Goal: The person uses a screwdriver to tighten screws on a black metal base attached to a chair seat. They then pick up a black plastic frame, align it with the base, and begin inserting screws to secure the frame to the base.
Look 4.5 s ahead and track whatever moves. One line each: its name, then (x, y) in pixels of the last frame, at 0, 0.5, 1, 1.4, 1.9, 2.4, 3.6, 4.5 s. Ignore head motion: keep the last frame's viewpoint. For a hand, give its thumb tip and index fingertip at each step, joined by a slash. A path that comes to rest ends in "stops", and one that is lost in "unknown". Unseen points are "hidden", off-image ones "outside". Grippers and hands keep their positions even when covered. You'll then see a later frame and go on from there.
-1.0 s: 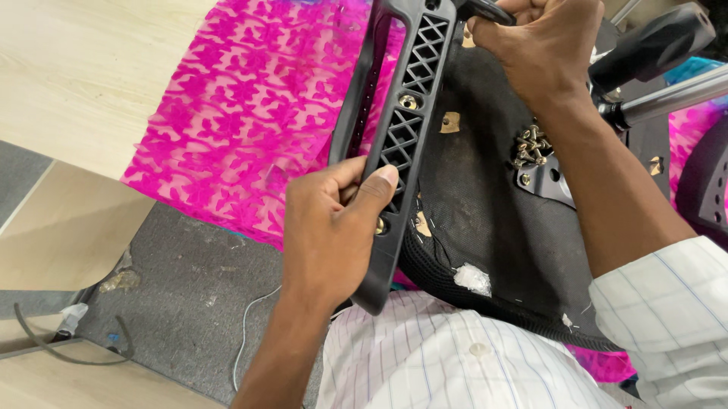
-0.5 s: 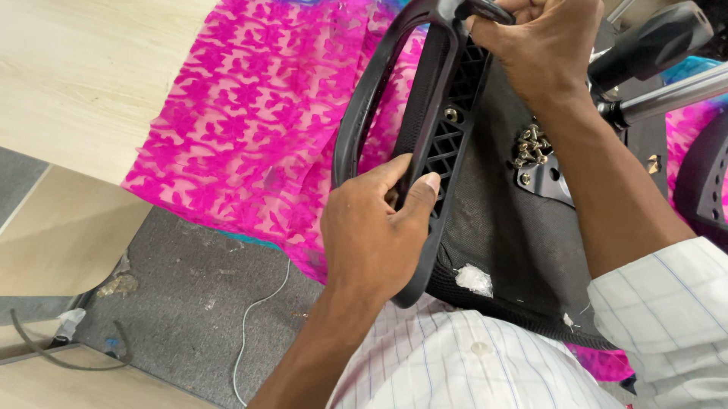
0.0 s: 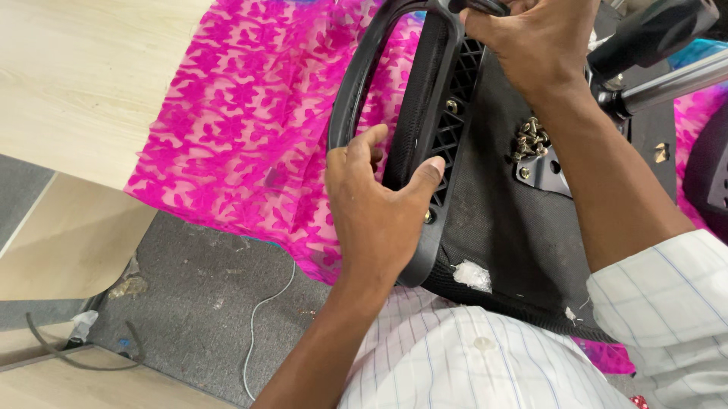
black plastic armrest frame: (435, 119) (437, 114) (430, 112) (435, 111) (433, 113) (431, 121) (427, 132) (423, 119)
left hand: (438, 159)/(385, 135) (453, 138)/(437, 151) (445, 144)/(435, 148) (446, 139)/(439, 145) (442, 138)/(439, 145) (439, 136)/(435, 151) (412, 96)/(400, 145) (435, 130)/(414, 149)
right hand: (472, 15)/(506, 27) (474, 15)/(486, 21) (499, 35)/(510, 17) (455, 155)/(474, 128) (404, 272)/(464, 137) (389, 280)/(429, 177) (394, 282)/(420, 210) (395, 287)/(414, 209)

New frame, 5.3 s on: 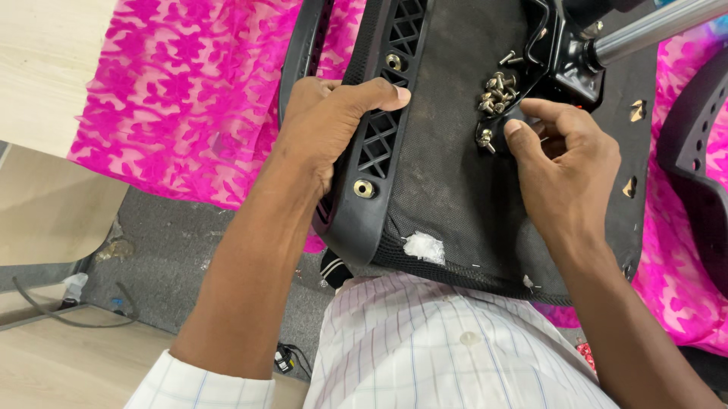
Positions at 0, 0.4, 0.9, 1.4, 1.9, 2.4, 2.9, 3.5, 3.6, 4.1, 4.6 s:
black plastic armrest frame: (383, 74) (384, 73) (384, 71) (384, 73) (386, 73) (385, 75) (386, 77) (378, 87) (376, 86) (388, 80) (401, 76)
metal screw: hidden hidden hidden hidden hidden hidden (417, 144) (363, 199) (357, 203) hidden hidden
left hand: (396, 100)/(380, 116) (397, 97)/(383, 113) (399, 98)/(383, 116) (398, 99)/(384, 116) (400, 102)/(386, 115) (400, 102)/(389, 114) (399, 105)/(385, 121) (390, 108)/(372, 125) (391, 108)/(370, 125) (402, 110)/(384, 124) (416, 108)/(396, 119)
right hand: (513, 126)/(525, 104) (477, 119)/(492, 86) (510, 94)/(519, 87) (520, 90)/(526, 84) (511, 92)/(514, 76) (509, 95)/(518, 101) (431, 151)/(441, 133) (370, 202)/(377, 196) (366, 206)/(368, 196) (354, 210)/(371, 195) (385, 220)/(391, 195)

